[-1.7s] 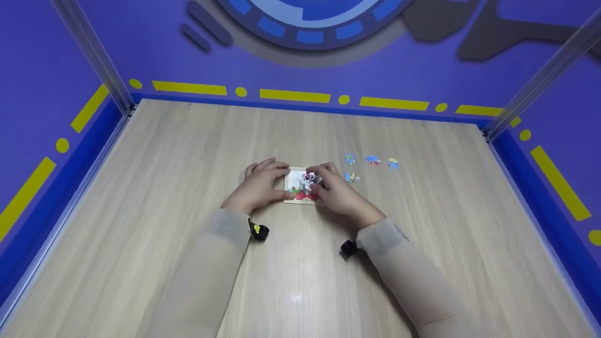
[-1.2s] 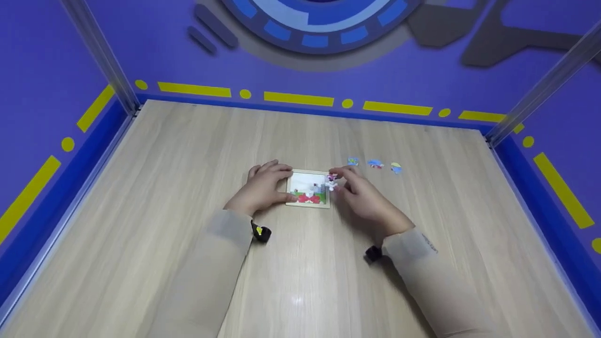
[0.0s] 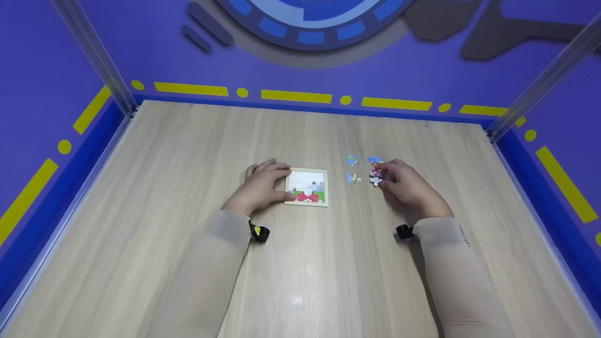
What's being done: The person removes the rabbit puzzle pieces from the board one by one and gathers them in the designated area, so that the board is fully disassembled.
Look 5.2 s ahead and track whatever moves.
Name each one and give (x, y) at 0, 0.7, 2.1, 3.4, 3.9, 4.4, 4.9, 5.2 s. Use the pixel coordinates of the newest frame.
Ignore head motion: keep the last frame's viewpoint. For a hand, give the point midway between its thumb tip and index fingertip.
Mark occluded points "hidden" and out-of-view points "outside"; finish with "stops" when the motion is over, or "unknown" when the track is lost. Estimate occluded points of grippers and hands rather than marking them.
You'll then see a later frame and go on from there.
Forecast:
white and pale blue puzzle piece: (318, 187) (318, 187) (318, 187) (317, 187) (316, 185) (332, 183) (365, 180) (385, 180)
right hand: (380, 177) (380, 179) (325, 184) (320, 190) (320, 188) (336, 185) (371, 181) (391, 181)

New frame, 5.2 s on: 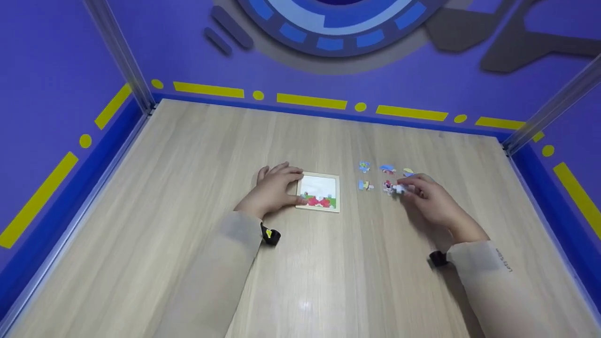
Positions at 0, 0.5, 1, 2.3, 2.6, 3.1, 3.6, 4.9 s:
white and pale blue puzzle piece: (398, 189) (412, 192) stops
right hand: (404, 191) (416, 194) (413, 194) (344, 176) (325, 179) (312, 195) (310, 201) (309, 201)

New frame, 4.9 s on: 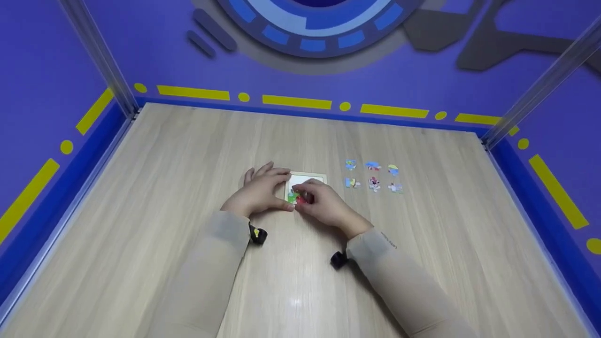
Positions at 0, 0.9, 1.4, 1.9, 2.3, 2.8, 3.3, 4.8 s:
mostly green corner puzzle piece: (293, 197) (299, 193) (325, 192) (344, 191) (349, 197) (352, 202) (353, 203) hidden
right hand: (297, 200) (306, 194) (329, 193) (348, 194) (353, 200) (355, 205) (356, 205) (309, 195)

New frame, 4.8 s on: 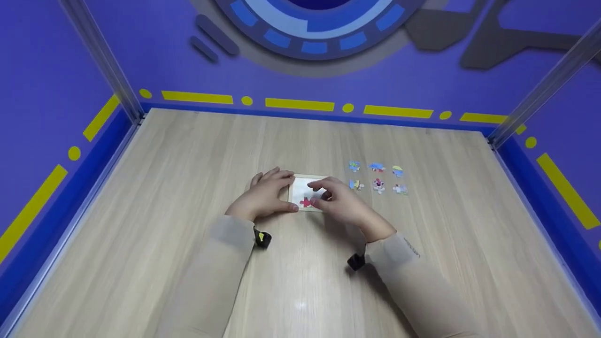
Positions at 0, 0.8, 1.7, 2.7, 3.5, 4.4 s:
red puzzle piece: (306, 202) (307, 202) (308, 201) (310, 198) (355, 200) (382, 206)
right hand: (313, 198) (312, 207) (312, 206) (315, 200) (358, 204) (384, 209)

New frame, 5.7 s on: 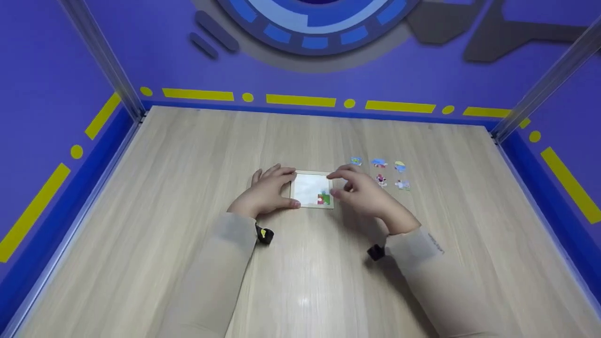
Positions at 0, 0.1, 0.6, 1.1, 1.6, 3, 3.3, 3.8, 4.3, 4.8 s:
green and red corner puzzle piece: (324, 199) (324, 199) (324, 199) (324, 199) (324, 198) (326, 198) (326, 197) (331, 200) (362, 206) (391, 199)
right hand: (333, 189) (326, 189) (320, 196) (319, 205) (322, 205) (324, 203) (324, 202) (332, 202) (359, 208) (389, 203)

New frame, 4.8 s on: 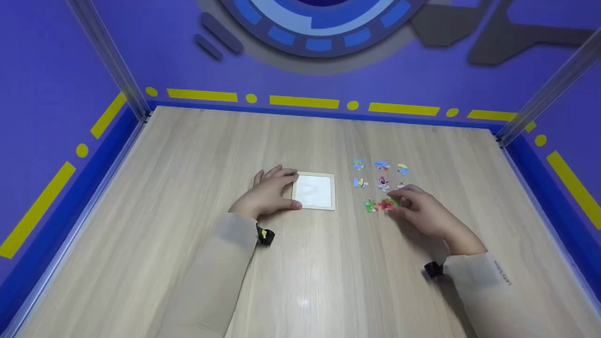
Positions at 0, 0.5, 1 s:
green and red corner puzzle piece: (393, 202) (407, 203) (410, 206)
right hand: (391, 206) (405, 205) (407, 207)

